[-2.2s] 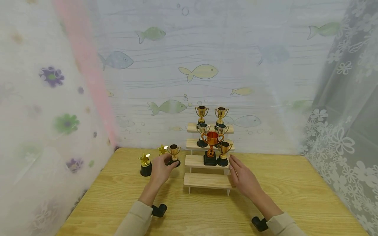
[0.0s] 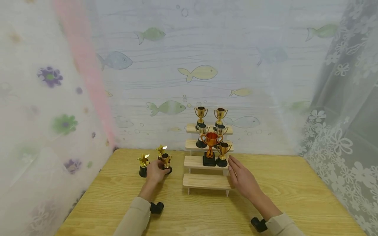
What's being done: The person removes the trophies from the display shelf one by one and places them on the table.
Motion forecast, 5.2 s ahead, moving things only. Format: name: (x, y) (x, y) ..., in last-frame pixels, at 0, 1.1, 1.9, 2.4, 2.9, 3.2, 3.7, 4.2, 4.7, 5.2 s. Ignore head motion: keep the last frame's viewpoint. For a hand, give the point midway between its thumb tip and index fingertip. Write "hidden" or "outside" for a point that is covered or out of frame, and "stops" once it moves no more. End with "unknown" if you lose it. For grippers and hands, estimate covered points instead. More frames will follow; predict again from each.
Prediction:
left hand: (166, 167) (164, 169) (172, 168) (183, 164) (193, 162) (196, 162) (201, 160) (205, 158) (208, 157) (210, 157)

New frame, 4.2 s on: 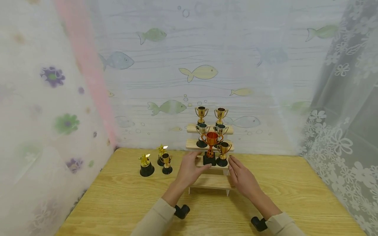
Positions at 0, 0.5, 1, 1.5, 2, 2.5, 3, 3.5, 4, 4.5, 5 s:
large red-orange trophy with square base: (211, 149) (211, 149) (210, 148) (211, 148) (211, 149) (210, 147) (208, 146) (207, 147) (204, 148) (201, 149) (198, 150)

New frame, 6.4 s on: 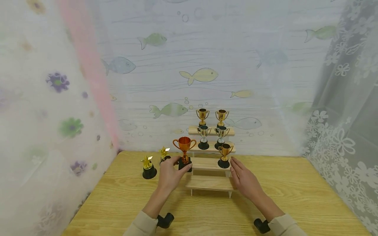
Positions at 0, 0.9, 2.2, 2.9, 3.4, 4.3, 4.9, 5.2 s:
large red-orange trophy with square base: (185, 154) (176, 158) (160, 167) (158, 170) stops
left hand: (187, 160) (176, 163) (161, 172) (158, 176) (158, 178) (159, 176) (174, 177) (182, 173)

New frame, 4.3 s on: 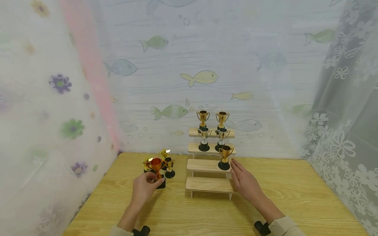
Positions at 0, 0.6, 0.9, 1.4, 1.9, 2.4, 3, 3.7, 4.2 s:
left hand: (159, 178) (174, 179) (182, 174) (199, 166) (210, 162) (216, 161) (221, 160) (223, 159) (224, 160)

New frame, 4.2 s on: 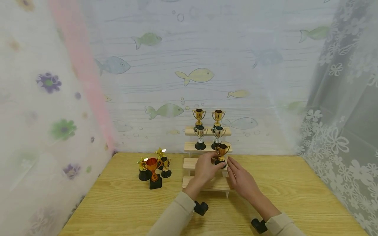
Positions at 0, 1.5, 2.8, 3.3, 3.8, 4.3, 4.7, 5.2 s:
bronze-gold cup trophy with round base: (221, 156) (218, 156) (210, 156) (205, 157) (199, 157) (193, 157) (190, 157) (184, 159)
left hand: (221, 159) (219, 159) (213, 160) (207, 161) (202, 160) (196, 160) (192, 161) (186, 163)

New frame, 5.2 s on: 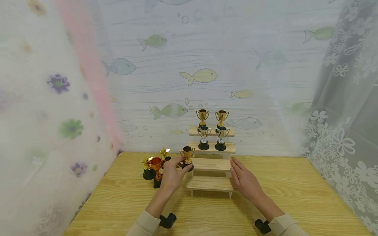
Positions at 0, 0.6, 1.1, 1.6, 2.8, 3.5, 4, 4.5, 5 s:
bronze-gold cup trophy with round base: (187, 159) (182, 160) (179, 162) (178, 166) (177, 170) stops
left hand: (189, 163) (185, 164) (181, 166) (180, 170) (177, 174) (177, 176) (177, 175) (175, 176) (175, 178)

